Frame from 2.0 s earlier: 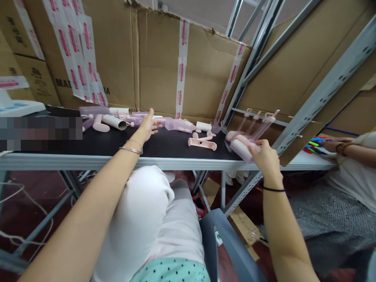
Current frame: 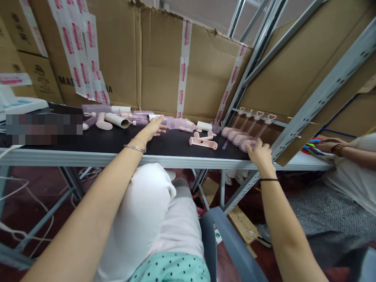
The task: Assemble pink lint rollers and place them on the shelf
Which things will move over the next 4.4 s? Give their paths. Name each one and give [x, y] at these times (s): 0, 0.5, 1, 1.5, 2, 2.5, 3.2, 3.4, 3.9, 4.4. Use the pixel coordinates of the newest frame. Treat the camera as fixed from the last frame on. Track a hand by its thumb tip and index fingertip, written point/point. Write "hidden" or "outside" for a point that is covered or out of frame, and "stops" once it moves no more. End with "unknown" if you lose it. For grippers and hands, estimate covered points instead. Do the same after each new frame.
white adhesive roll: hidden hidden [153, 117] [153, 117] [153, 117] [154, 119] [164, 118] [166, 122] [167, 129] [167, 128]
translucent purple roller cover: [217, 128] [217, 128] [217, 128] [217, 128] [209, 127] [207, 128] hidden hidden hidden hidden
left hand: [165, 114]/[165, 121] [160, 113]/[160, 117] [160, 113]/[161, 118] [162, 116]/[162, 120] [163, 118]/[162, 120] [165, 120]/[162, 119] [173, 126]/[167, 118] [175, 131]/[170, 122] [176, 135]/[174, 129] [176, 136]/[174, 129]

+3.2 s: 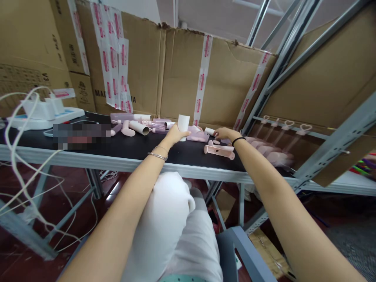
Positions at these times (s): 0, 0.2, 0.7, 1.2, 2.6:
white adhesive roll: [183, 126] [185, 130] [187, 137] [187, 136] [175, 127]
pink round end cap: hidden hidden [191, 125] [192, 125] [216, 116]
left hand: [191, 134]/[185, 126] [193, 139]/[188, 130] [195, 143]/[192, 137] [196, 145]/[193, 137] [172, 116]/[168, 119]
right hand: [217, 139]/[213, 136] [217, 143]/[214, 142] [194, 124]/[184, 124] [201, 130]/[188, 125] [215, 119]/[216, 117]

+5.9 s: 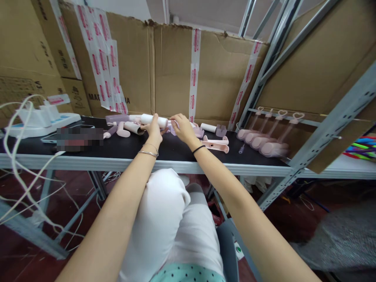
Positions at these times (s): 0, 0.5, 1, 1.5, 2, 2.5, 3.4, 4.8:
white adhesive roll: [154, 121] [165, 125] [176, 133] stops
pink roller bracket: [215, 146] [212, 147] [196, 124] [208, 120] [205, 120] stops
pink round end cap: [144, 133] [125, 142] [125, 142] [125, 135] hidden hidden [186, 152] [179, 122]
left hand: [157, 114]/[150, 120] [173, 123]/[161, 121] [183, 140]/[175, 129] [127, 142]/[123, 143] [148, 134]/[149, 132] [154, 141]/[152, 138] [189, 152]/[187, 147] [184, 119]/[181, 123]
right hand: [172, 121]/[169, 122] [212, 148]/[208, 145] [196, 122]/[197, 123] [207, 119]/[207, 118] [205, 119]/[203, 117] stops

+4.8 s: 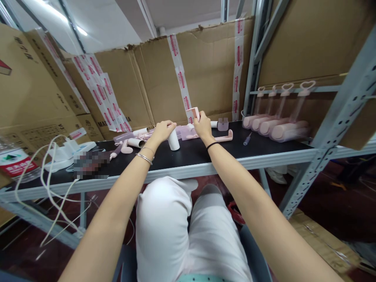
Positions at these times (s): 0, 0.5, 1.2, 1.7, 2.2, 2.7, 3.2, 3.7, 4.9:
white adhesive roll: [173, 139] [174, 139] [175, 138] [167, 131] [160, 127] [161, 129] [162, 131] [160, 127] [159, 127]
pink roller bracket: [195, 119] [190, 121] [182, 132] [173, 128] [164, 125] [166, 127] [167, 129] [166, 126] [166, 126]
left hand: [176, 124]/[175, 128] [176, 125]/[176, 122] [183, 140]/[180, 130] [173, 129]/[170, 126] [163, 123]/[162, 122] [163, 126]/[162, 125] [166, 126]/[165, 126] [161, 124]/[165, 130] [162, 123]/[164, 127]
right hand: [196, 119]/[197, 118] [186, 118]/[189, 121] [177, 126]/[181, 131] [169, 124]/[172, 128] [158, 119]/[164, 124] [160, 121]/[165, 127] [161, 121]/[167, 129] [161, 123]/[160, 130] [161, 122]/[164, 129]

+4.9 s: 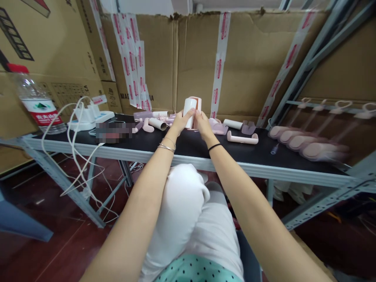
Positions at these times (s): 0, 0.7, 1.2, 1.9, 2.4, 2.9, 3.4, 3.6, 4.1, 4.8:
white adhesive roll: [189, 111] [188, 112] [188, 114] [189, 114] [189, 121] [191, 123] [193, 124] [192, 118] [190, 122] [186, 125]
pink roller bracket: [197, 111] [196, 112] [196, 114] [197, 114] [193, 126] [197, 126] [199, 127] [199, 119] [197, 124] [192, 126]
purple handle with heart loop: [139, 126] [139, 126] [139, 126] [139, 126] [139, 126] [146, 115] [154, 101] [157, 95] [209, 124] [205, 124]
left hand: [195, 108]/[194, 113] [192, 108]/[192, 114] [191, 108]/[193, 115] [193, 106]/[196, 114] [196, 117]/[194, 120] [201, 122]/[195, 119] [201, 121]/[194, 119] [199, 121]/[194, 118] [198, 117]/[192, 118] [189, 105]/[186, 116]

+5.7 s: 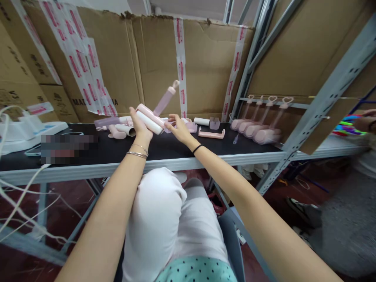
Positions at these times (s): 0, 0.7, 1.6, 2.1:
white adhesive roll: [149, 122] [184, 109] [178, 116] hidden
pink roller bracket: [152, 116] [186, 103] [177, 112] [179, 121]
purple handle with heart loop: [165, 99] [201, 92] [177, 102] [164, 124]
left hand: [130, 110]/[148, 112] [151, 112]/[159, 119] [162, 130]/[161, 123] unknown
right hand: [165, 124]/[167, 117] [188, 107]/[190, 106] [181, 112]/[180, 109] [174, 119]/[170, 120]

